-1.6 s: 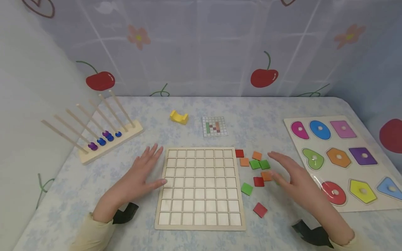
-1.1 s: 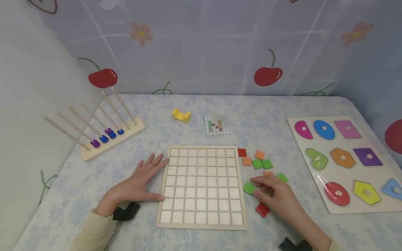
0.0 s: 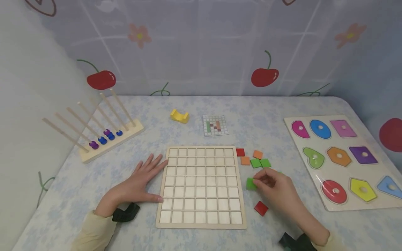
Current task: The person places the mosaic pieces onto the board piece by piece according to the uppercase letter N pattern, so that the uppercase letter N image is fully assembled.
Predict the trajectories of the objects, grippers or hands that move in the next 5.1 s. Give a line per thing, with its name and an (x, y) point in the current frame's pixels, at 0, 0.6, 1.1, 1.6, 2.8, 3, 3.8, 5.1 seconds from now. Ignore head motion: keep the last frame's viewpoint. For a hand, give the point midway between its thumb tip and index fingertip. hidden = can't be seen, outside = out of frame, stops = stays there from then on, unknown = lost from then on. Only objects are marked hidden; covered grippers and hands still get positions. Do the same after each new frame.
green square tile: (251, 184) (193, 156) (183, 159) (181, 168) stops
green square tile: (265, 163) (265, 163) (265, 163) (265, 163) (265, 163) (265, 163) (266, 164) (181, 176)
right hand: (254, 181) (199, 155) (187, 156) (184, 165) (259, 158) (269, 162) (270, 165) (185, 174)

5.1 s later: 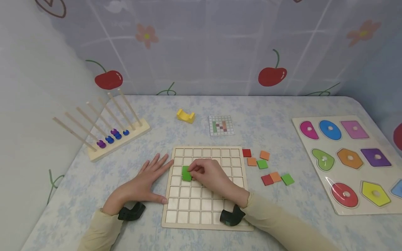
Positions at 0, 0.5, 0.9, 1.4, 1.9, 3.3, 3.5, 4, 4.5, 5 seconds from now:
green square tile: (263, 164) (263, 164) (263, 164) (262, 164) (261, 164) (210, 175) (194, 181) (185, 188) (185, 192) (184, 192)
right hand: (190, 174) (189, 178) (190, 177) (242, 167) (266, 162) (216, 172) (198, 178) (188, 186) (190, 187) (268, 174)

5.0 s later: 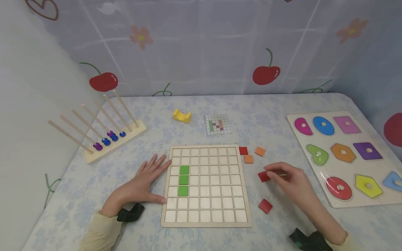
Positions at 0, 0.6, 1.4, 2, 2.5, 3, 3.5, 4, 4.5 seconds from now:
green square tile: (284, 175) (283, 174) (280, 174) (273, 167) (208, 171) (185, 196) (182, 202) stops
right hand: (265, 171) (286, 174) (284, 174) (276, 165) (213, 169) (189, 193) (185, 200) (194, 192) (260, 166)

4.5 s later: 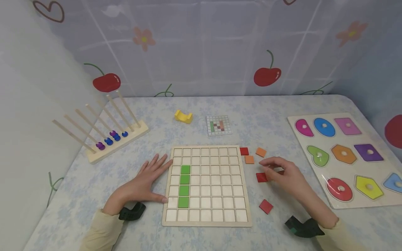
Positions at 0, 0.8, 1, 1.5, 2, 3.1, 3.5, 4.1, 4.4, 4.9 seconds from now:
orange square tile: (270, 175) (271, 175) (272, 176) (245, 160) (216, 166) (215, 169) stops
orange square tile: (261, 152) (261, 152) (261, 152) (261, 152) (261, 152) (260, 152) (261, 152) (261, 152) (261, 153) (220, 170)
right hand: (261, 167) (272, 175) (273, 174) (249, 158) (220, 164) (261, 149) (263, 151) (264, 152) (265, 150) (223, 168)

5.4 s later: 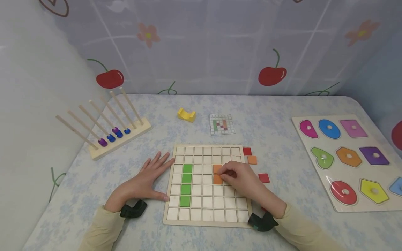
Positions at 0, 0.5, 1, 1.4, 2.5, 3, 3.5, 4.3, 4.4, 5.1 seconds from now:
orange square tile: (252, 160) (252, 160) (252, 160) (252, 160) (220, 185) (219, 190) stops
red square tile: (264, 178) (264, 178) (264, 178) (264, 178) (264, 178) (264, 178) (264, 178) (265, 179) (265, 179) (221, 196)
right hand: (221, 177) (234, 164) (257, 158) (257, 160) (223, 185) (223, 188) (259, 172) (265, 179) (266, 178) (225, 193)

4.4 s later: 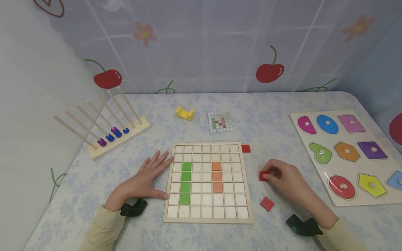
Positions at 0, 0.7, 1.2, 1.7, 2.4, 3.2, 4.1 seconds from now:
red square tile: (264, 176) (220, 193) (218, 199) stops
red square tile: (267, 204) (267, 204) (267, 204) (267, 204) (267, 203) (215, 180) (207, 187)
right hand: (265, 175) (224, 190) (220, 197) (250, 189) (265, 205) (218, 177) (209, 183)

